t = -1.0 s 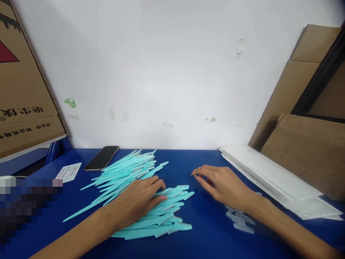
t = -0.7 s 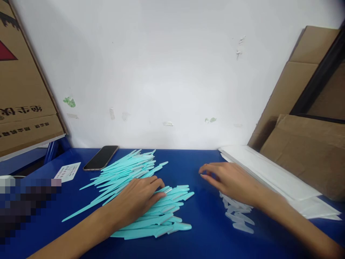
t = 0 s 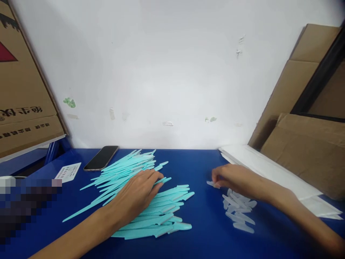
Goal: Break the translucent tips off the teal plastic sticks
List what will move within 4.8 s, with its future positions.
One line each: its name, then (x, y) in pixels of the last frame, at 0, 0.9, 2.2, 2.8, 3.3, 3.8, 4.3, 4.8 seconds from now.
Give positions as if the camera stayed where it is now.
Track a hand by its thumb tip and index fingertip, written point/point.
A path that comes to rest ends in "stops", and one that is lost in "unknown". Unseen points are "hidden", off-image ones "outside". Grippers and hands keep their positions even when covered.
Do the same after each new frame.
teal plastic stick: (151, 186) (159, 185) (164, 187) (163, 192) (163, 189) hidden hidden hidden
translucent plastic tip: (213, 184) (184, 183) (182, 186) (181, 190) (180, 187) hidden hidden hidden
left hand: (162, 184)/(164, 181) (164, 185)/(171, 182) (165, 187)/(172, 183) (164, 190)/(174, 187) (164, 187)/(172, 185) (152, 176)/(154, 175) (153, 177)/(155, 178) (154, 178)/(160, 174)
right hand: (216, 182)/(217, 185) (192, 185)/(183, 182) (191, 187)/(182, 186) (188, 191)/(181, 191) (189, 186)/(181, 186) (197, 177)/(187, 176) (201, 175)/(197, 174) (227, 198)/(225, 197)

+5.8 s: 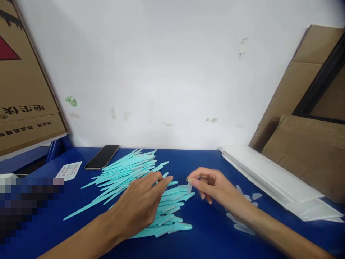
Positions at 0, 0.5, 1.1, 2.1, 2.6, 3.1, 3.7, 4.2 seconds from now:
teal plastic stick: (154, 190) (161, 191) (164, 200) hidden hidden hidden hidden hidden
translucent plastic tip: (190, 186) (185, 185) (184, 196) hidden hidden hidden hidden hidden
pile of teal plastic sticks: (127, 172) (127, 172) (127, 172) (127, 172) (127, 172) (129, 172) (133, 170) (141, 167)
left hand: (162, 189)/(174, 179) (168, 192)/(178, 184) (170, 194)/(173, 203) (156, 183)/(158, 180) (151, 182)/(154, 183) (151, 179)/(153, 160) (148, 180)/(138, 153) (154, 177)/(151, 154)
right hand: (189, 180)/(187, 184) (187, 183)/(185, 185) (182, 199)/(188, 205) (196, 181)/(191, 179) (194, 188)/(188, 188) (192, 193)/(186, 192) (191, 195)/(184, 194) (190, 197)/(183, 198)

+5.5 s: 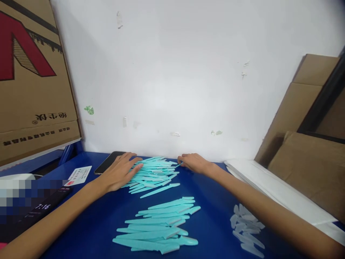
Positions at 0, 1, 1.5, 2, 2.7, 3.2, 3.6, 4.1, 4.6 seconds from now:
teal plastic stick: hidden hidden hidden hidden hidden hidden (161, 199) (164, 191) (165, 187)
translucent plastic tip: hidden hidden hidden (238, 221) (205, 190) (204, 191) (202, 190) (200, 184) (202, 182)
left hand: (142, 167)/(143, 161) (141, 166)/(145, 161) (143, 168)/(147, 162) (150, 179)/(147, 187) (163, 201)/(164, 202) (163, 204)/(164, 207) (164, 196)/(162, 202) (160, 187)/(160, 193) (159, 186)/(161, 190)
right hand: (181, 169)/(179, 163) (167, 166)/(171, 167) (216, 175)/(216, 177) (240, 231)/(227, 216) (206, 190)/(202, 192) (206, 192)/(200, 193) (203, 191)/(199, 191) (204, 186)/(198, 187) (201, 185)/(199, 184)

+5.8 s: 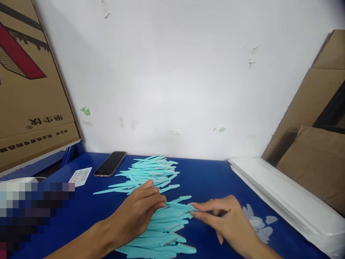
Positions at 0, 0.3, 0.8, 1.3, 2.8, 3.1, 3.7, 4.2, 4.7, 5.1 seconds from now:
teal plastic stick: hidden hidden hidden hidden (156, 193) (158, 193) (160, 194) (159, 193) (163, 195) (166, 201)
translucent plastic tip: hidden hidden hidden hidden (250, 209) (242, 195) (197, 197) (194, 199) (197, 197) (197, 203)
left hand: (163, 200)/(167, 207) (163, 200)/(165, 207) (141, 190)/(138, 199) (147, 199)/(149, 202) (145, 191)/(151, 196) (146, 193)/(152, 197) (147, 194)/(154, 195) (147, 194)/(154, 195) (146, 192)/(153, 195) (148, 201)/(159, 201)
right hand: (192, 212)/(190, 211) (192, 217)/(190, 213) (206, 192)/(198, 192) (201, 197)/(192, 194) (249, 207)/(258, 213) (236, 188)/(239, 193) (202, 201)/(199, 201) (204, 205)/(196, 204) (206, 201)/(199, 205) (200, 204)/(195, 202)

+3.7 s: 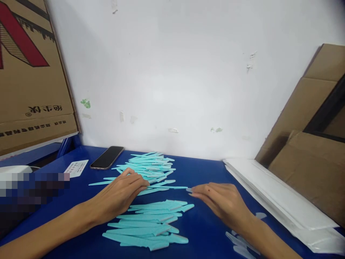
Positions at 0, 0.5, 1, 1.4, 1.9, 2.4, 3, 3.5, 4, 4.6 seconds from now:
teal plastic stick: (155, 187) (155, 186) (159, 187) (161, 192) (158, 196) hidden hidden hidden hidden hidden
translucent plastic tip: (191, 190) (188, 191) (191, 190) (191, 195) (186, 202) hidden hidden hidden hidden hidden
left hand: (143, 186)/(149, 188) (143, 186)/(150, 187) (142, 185)/(149, 188) (144, 192)/(154, 192) (142, 194)/(153, 192) (145, 192)/(147, 197) (145, 198)/(148, 200) (146, 204)/(145, 208) (146, 201)/(147, 204) (147, 202)/(149, 205)
right hand: (196, 194)/(193, 194) (198, 197)/(190, 197) (200, 194)/(193, 197) (193, 196)/(189, 193) (190, 205)/(184, 200) (196, 190)/(187, 186) (188, 207)/(183, 205) (187, 208)/(181, 206) (207, 185)/(204, 186) (231, 235)/(228, 232)

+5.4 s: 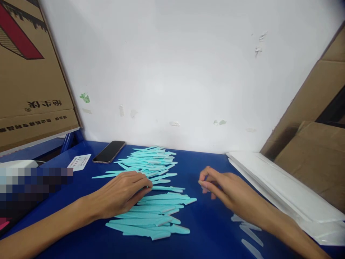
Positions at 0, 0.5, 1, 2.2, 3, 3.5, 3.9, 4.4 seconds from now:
translucent plastic tip: (204, 186) (188, 187) (184, 191) (180, 191) hidden hidden hidden hidden
translucent plastic tip: hidden hidden hidden hidden hidden (236, 201) (220, 191) (196, 188)
left hand: (148, 189)/(151, 191) (147, 187)/(152, 186) (148, 187)/(153, 187) (152, 189)/(151, 193) (149, 195)/(153, 198) (150, 191)/(152, 195) (150, 187)/(153, 187) (149, 185)/(153, 184)
right hand: (204, 183)/(202, 187) (193, 192)/(185, 186) (190, 193)/(182, 189) (187, 191)/(179, 185) (199, 184)/(195, 186) (239, 200)/(235, 197) (218, 191)/(222, 194) (197, 190)/(192, 190)

